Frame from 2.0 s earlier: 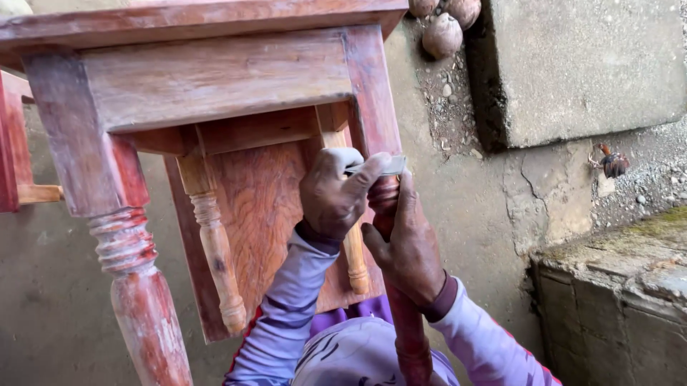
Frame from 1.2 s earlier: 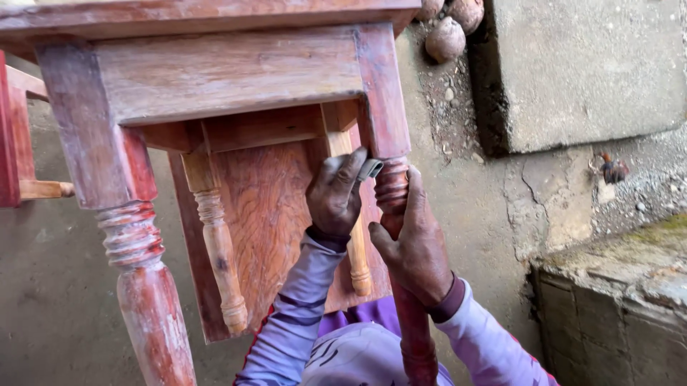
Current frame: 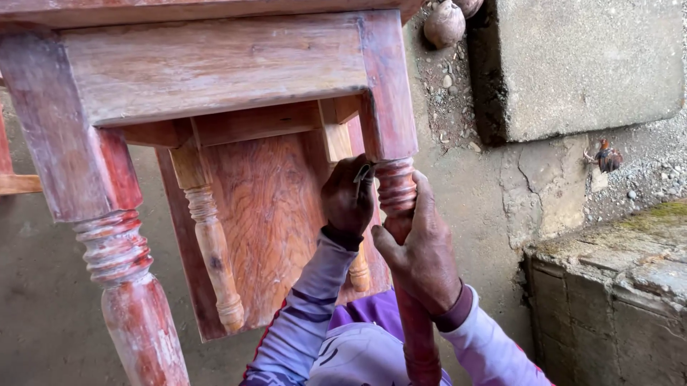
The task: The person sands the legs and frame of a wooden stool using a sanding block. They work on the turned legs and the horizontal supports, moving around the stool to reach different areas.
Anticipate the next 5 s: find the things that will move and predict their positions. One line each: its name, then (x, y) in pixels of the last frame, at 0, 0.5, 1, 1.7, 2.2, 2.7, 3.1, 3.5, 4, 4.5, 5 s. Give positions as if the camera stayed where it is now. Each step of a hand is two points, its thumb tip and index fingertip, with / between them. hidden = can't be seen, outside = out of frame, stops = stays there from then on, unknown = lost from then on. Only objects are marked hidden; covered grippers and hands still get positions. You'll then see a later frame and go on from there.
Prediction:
folded grey sandpaper: (364, 175) (369, 172) (366, 171) (362, 177) (413, 172) (414, 172) (414, 173) (416, 176) (458, 182) (468, 167) (495, 154)
left hand: (368, 166)/(368, 156) (364, 175)/(369, 163) (366, 171)/(369, 167) (364, 175)/(355, 161) (389, 188)/(409, 168) (392, 180)/(406, 165) (395, 186)/(415, 166) (390, 187)/(409, 171) (450, 187)/(450, 176) (461, 174)/(456, 169) (489, 156)/(475, 146)
right hand: (378, 229)/(413, 169) (381, 230)/(416, 173) (382, 228)/(415, 172) (386, 234)/(417, 181) (385, 235)/(415, 178) (383, 235)/(409, 181) (382, 236)/(409, 181) (388, 239)/(415, 182) (410, 248)/(448, 184) (424, 235)/(448, 171) (443, 223)/(446, 164)

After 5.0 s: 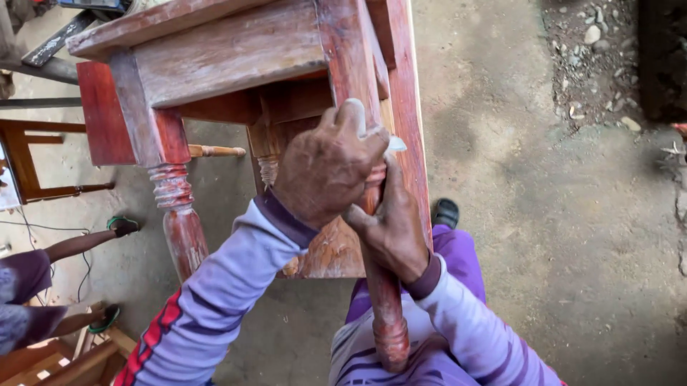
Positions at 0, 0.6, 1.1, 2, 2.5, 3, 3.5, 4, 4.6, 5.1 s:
folded grey sandpaper: (394, 145) (377, 141) (381, 130) (397, 121) (401, 128) (385, 133) (369, 137) (374, 138) (352, 141) (314, 149)
left hand: (381, 147)/(370, 134) (370, 153)/(368, 127) (362, 146)/(364, 117) (383, 126)/(374, 131) (380, 131)/(372, 141) (386, 156)/(374, 151) (375, 217)/(311, 199) (374, 210)/(316, 208) (376, 204)/(323, 207) (367, 228)/(311, 223)
right hand: (347, 205)/(376, 149) (333, 214)/(354, 160) (333, 207)/(351, 153) (337, 224)/(335, 208) (346, 220)/(344, 204) (399, 177)/(412, 124) (376, 139)/(373, 124) (381, 139)/(382, 128) (369, 140)/(363, 129) (335, 150)/(322, 138)

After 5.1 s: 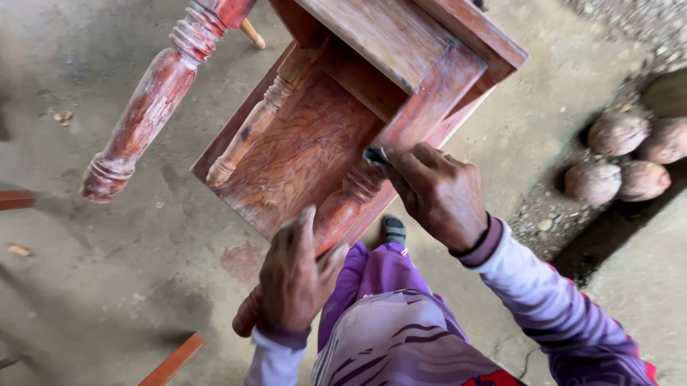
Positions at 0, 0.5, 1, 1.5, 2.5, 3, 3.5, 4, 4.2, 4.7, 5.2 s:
folded grey sandpaper: (376, 157) (338, 133) (358, 143) (356, 151) (364, 149) (384, 155) (397, 160) (392, 160) (388, 152) (397, 151) (359, 146)
left hand: (345, 243)/(306, 203) (299, 287)/(275, 250) (297, 291)/(279, 250) (293, 290)/(281, 249) (293, 290)/(277, 249) (292, 291)/(280, 251) (294, 293)/(277, 251) (308, 297)/(289, 256) (309, 301)/(295, 260) (313, 308)/(299, 269) (309, 307)/(294, 265)
right hand: (389, 171)/(391, 156) (355, 149)/(349, 142) (363, 151)/(373, 150) (360, 157)/(371, 157) (364, 148)/(382, 142) (378, 151)/(384, 136) (394, 153)/(399, 143) (384, 156)/(391, 149) (377, 147)/(385, 147) (371, 150)/(379, 152) (363, 145)/(375, 140)

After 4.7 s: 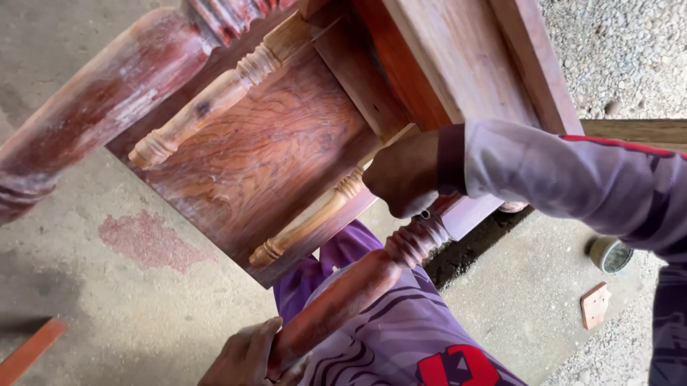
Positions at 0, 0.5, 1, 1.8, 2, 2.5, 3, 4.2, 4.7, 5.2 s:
folded grey sandpaper: (423, 212) (391, 205) (387, 205) (381, 207) (378, 206) (401, 198) (455, 267) (459, 253) (460, 253) (444, 245)
left hand: (294, 361)/(274, 318) (295, 365)/(271, 317) (295, 359)/(266, 319) (297, 366)/(264, 330) (296, 367)/(263, 335) (306, 366)/(274, 340) (314, 371)/(275, 352) (479, 263)/(467, 242) (467, 261)/(447, 247) (459, 246)/(427, 239)
right hand: (393, 205)/(395, 204) (401, 208)/(410, 203) (413, 216)/(420, 216) (407, 219)/(416, 220) (404, 220)/(415, 220) (414, 208)/(429, 216) (483, 278)/(468, 272) (538, 177)/(584, 103) (536, 163)/(560, 95) (529, 157)/(551, 92)

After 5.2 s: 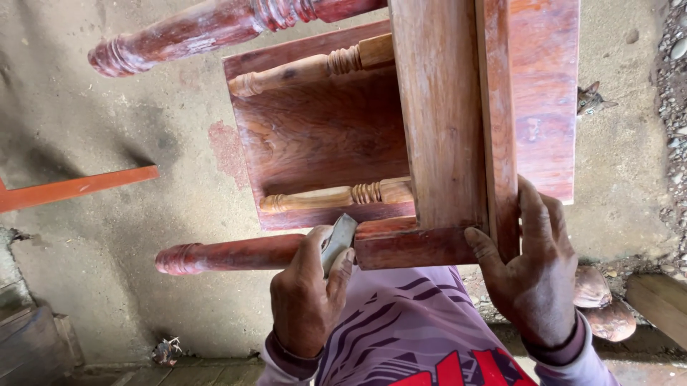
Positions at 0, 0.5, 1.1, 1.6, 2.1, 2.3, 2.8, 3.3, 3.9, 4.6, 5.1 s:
folded grey sandpaper: (338, 240) (339, 238) (350, 226) (347, 234) (385, 227) (394, 221) (396, 227) (338, 227) (315, 236) (325, 233) (325, 226)
left hand: (350, 252)/(327, 225) (349, 251)/(327, 220) (350, 249)/(349, 223) (354, 249)/(352, 226) (389, 247)/(393, 218) (397, 241)/(404, 203) (418, 254)/(404, 216) (362, 244)/(344, 214) (320, 252)/(312, 235) (329, 239)/(318, 217) (336, 242)/(327, 242)

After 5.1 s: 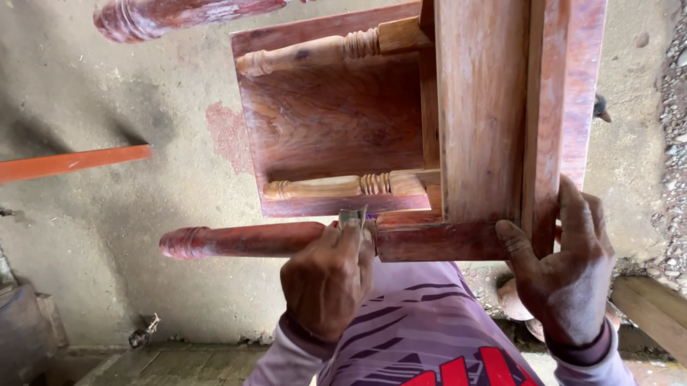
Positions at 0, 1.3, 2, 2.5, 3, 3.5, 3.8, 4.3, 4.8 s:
folded grey sandpaper: (353, 220) (363, 221) (364, 223) (364, 219) (365, 217) (366, 215) (365, 219) (368, 206) (380, 204)
left hand: (364, 237)/(355, 236) (384, 239)/(355, 211) (379, 240)/(357, 210) (379, 228)/(363, 210) (382, 204)/(361, 217) (360, 228)/(354, 229) (364, 230)/(330, 238) (370, 217)/(351, 233) (365, 210)/(353, 224)
right hand: (503, 225)/(558, 179) (505, 222)/(562, 178) (505, 226)/(558, 180) (507, 223)/(563, 179) (506, 221)/(559, 179) (509, 218)/(559, 180) (508, 224)/(560, 181) (524, 208)/(561, 196) (506, 190)/(542, 172)

